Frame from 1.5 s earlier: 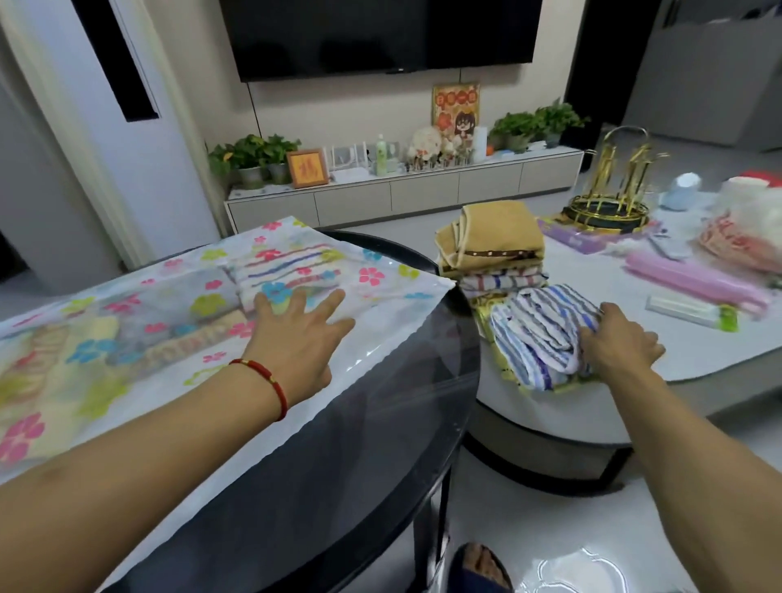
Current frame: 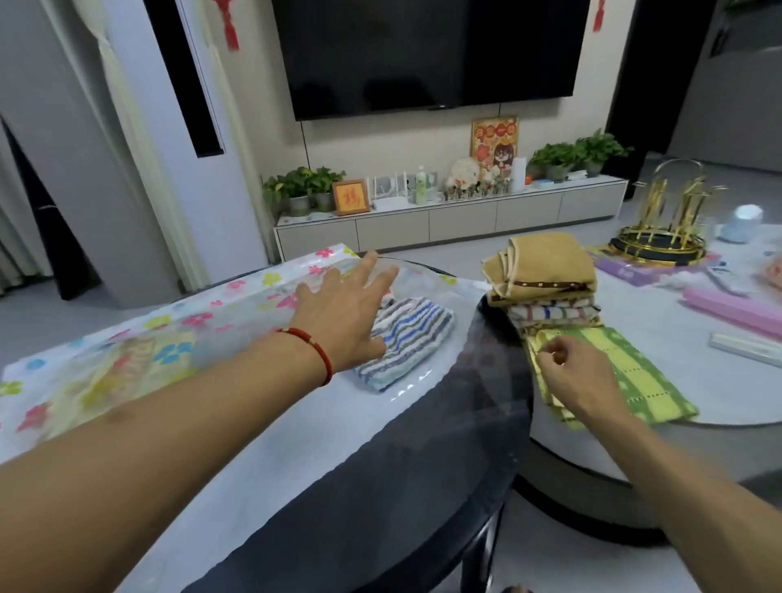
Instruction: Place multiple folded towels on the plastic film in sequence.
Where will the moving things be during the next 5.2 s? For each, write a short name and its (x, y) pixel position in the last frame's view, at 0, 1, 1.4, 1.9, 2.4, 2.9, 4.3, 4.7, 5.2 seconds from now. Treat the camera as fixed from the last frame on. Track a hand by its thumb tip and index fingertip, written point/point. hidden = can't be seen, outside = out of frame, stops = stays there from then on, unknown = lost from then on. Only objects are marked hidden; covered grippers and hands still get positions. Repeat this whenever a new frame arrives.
floral plastic film bag: (226, 361) (237, 373) (214, 399) (232, 385) (229, 390) (245, 366) (189, 399) (185, 392) (190, 392)
green and yellow checked towel: (617, 373) (592, 401) (366, 420) (387, 319) (385, 302) stops
tan towel with brown trim: (541, 268) (541, 268) (541, 268) (541, 268) (541, 268) (541, 268) (432, 402) (262, 392) (269, 376)
left hand: (384, 341)/(392, 266) (347, 369)/(371, 308) (355, 294)/(357, 240) (348, 293)/(353, 236) (348, 317)/(361, 262) (364, 332)/(386, 277) (240, 371)/(251, 294) (199, 354)/(227, 251) (211, 367)/(238, 271)
right hand: (543, 357)/(538, 360) (578, 357)/(565, 339) (381, 365)/(347, 343) (414, 334)/(416, 314) (374, 338)/(384, 306) (497, 303)/(492, 316) (442, 338)/(406, 316) (264, 420)/(288, 397) (256, 412)/(272, 389)

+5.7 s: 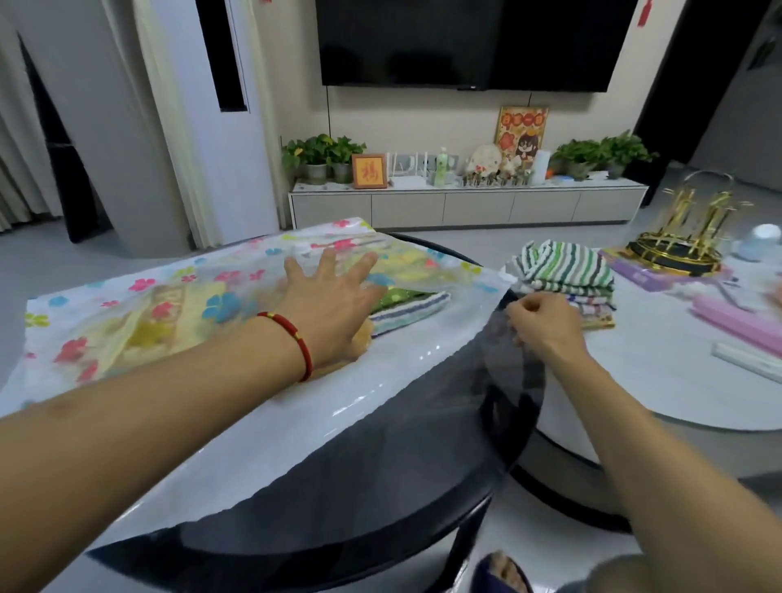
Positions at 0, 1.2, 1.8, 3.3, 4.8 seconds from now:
floral plastic film bag: (250, 324) (271, 314) (228, 332) (324, 301) (239, 323)
green and white striped towel: (562, 268) (575, 295) (348, 381) (307, 304) (307, 304)
white towel with red, brown and blue stripes: (590, 302) (590, 302) (590, 302) (554, 277) (211, 286)
left hand: (358, 343)/(380, 284) (344, 347)/(378, 308) (230, 358)/(222, 248) (430, 329)/(452, 269) (214, 298)/(230, 181)
right hand: (515, 312)/(512, 330) (603, 283)/(581, 256) (373, 347)/(350, 322) (572, 294)/(583, 291) (196, 328)/(208, 285)

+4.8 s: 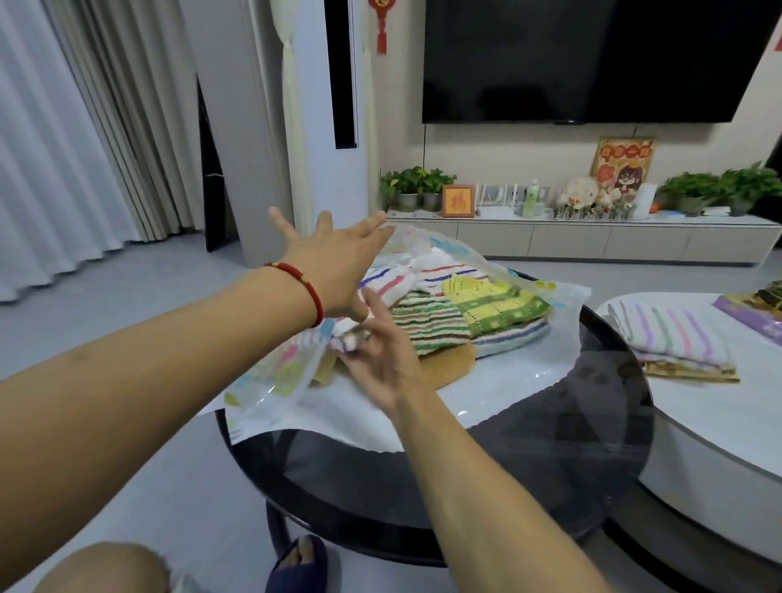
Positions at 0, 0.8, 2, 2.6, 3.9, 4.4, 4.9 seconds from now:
floral plastic film bag: (385, 330) (386, 332) (419, 323) (398, 322) (464, 322) (406, 331) (385, 356)
white towel with red, brown and blue stripes: (373, 300) hidden (360, 354) stops
white towel with pastel stripes: (670, 333) (670, 333) (708, 354) (488, 309) (499, 294) stops
yellow towel with orange lettering: (688, 369) (688, 369) (688, 369) (688, 369) (664, 339) (710, 438) (543, 422)
left hand: (370, 309)/(391, 220) (465, 365)/(489, 307) (499, 354)/(526, 311) (539, 251)/(496, 225) (571, 366)/(565, 329) (493, 385)/(503, 352) (496, 287)/(493, 250)
right hand: (349, 331)/(353, 298) (576, 358)/(565, 357) (743, 345)/(720, 331) (515, 288)/(497, 271) (692, 362)/(719, 345) (769, 435)/(750, 384) (591, 389)/(536, 355)

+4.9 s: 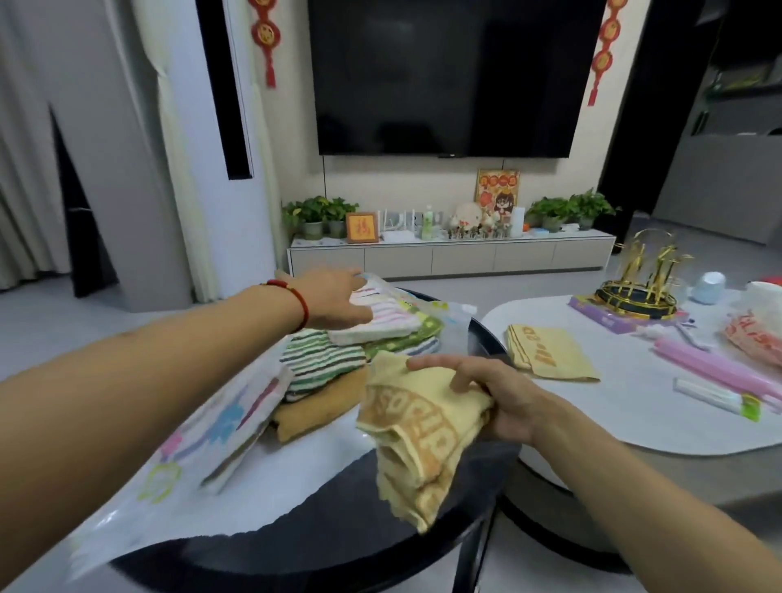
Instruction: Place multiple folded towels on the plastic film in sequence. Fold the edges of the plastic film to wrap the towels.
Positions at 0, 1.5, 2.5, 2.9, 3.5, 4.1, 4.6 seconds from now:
floral plastic film bag: (269, 391) (354, 340) (264, 373) (261, 367) (283, 378) (276, 370) (267, 366)
yellow towel with orange lettering: (418, 430) (322, 334) hidden hidden hidden hidden hidden
yellow towel with orange lettering: (550, 352) (540, 349) (331, 367) (332, 324) (315, 336) stops
left hand: (371, 310)/(369, 275) (420, 362)/(423, 336) (333, 351)/(326, 270) (331, 355)/(331, 284) (342, 452)/(340, 380) (311, 409)/(314, 341) (309, 420)/(314, 353)
right hand: (455, 392)/(411, 368) (558, 359)/(549, 355) (351, 361)/(330, 325) (347, 358)/(350, 325) (403, 438)/(407, 429) (298, 402)/(312, 363) (364, 403)/(375, 372)

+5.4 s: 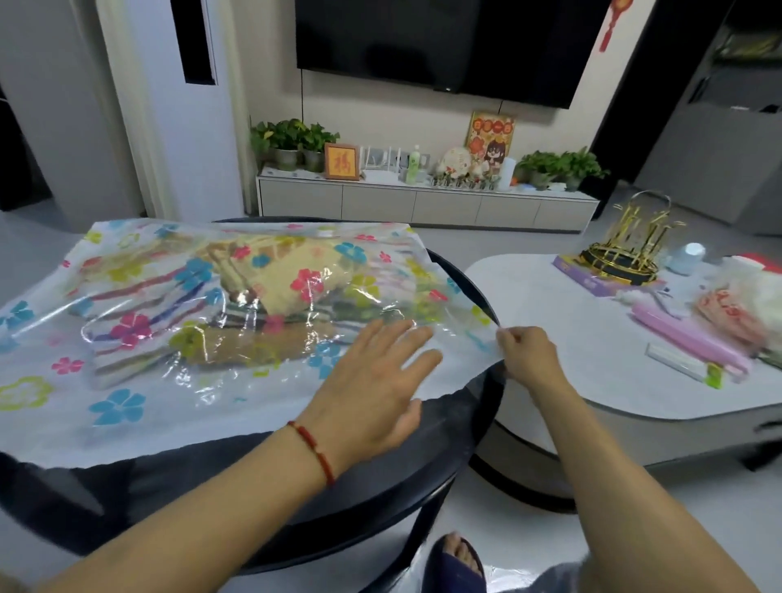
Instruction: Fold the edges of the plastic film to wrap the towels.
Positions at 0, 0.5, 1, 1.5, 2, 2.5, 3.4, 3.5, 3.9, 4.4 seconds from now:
floral plastic film bag: (238, 324) (289, 318) (292, 321) (287, 321) (280, 323) (268, 313) (251, 323) (256, 327) (238, 333) (252, 330)
left hand: (417, 402)/(430, 357) (498, 390)/(497, 372) (480, 385)/(479, 382) (463, 392)/(463, 378) (345, 398)/(350, 383) (297, 388)/(295, 384) (114, 432)/(116, 417) (64, 445)/(67, 423) outside/(4, 453) outside
right hand: (502, 335)/(497, 352) (491, 373)/(498, 376) (496, 374)/(509, 378) (487, 371)/(484, 380) (506, 368)/(512, 360) (419, 395)/(388, 378) (316, 427)/(275, 403) (321, 431)/(282, 406) (140, 461)/(100, 434) (112, 477)/(103, 445)

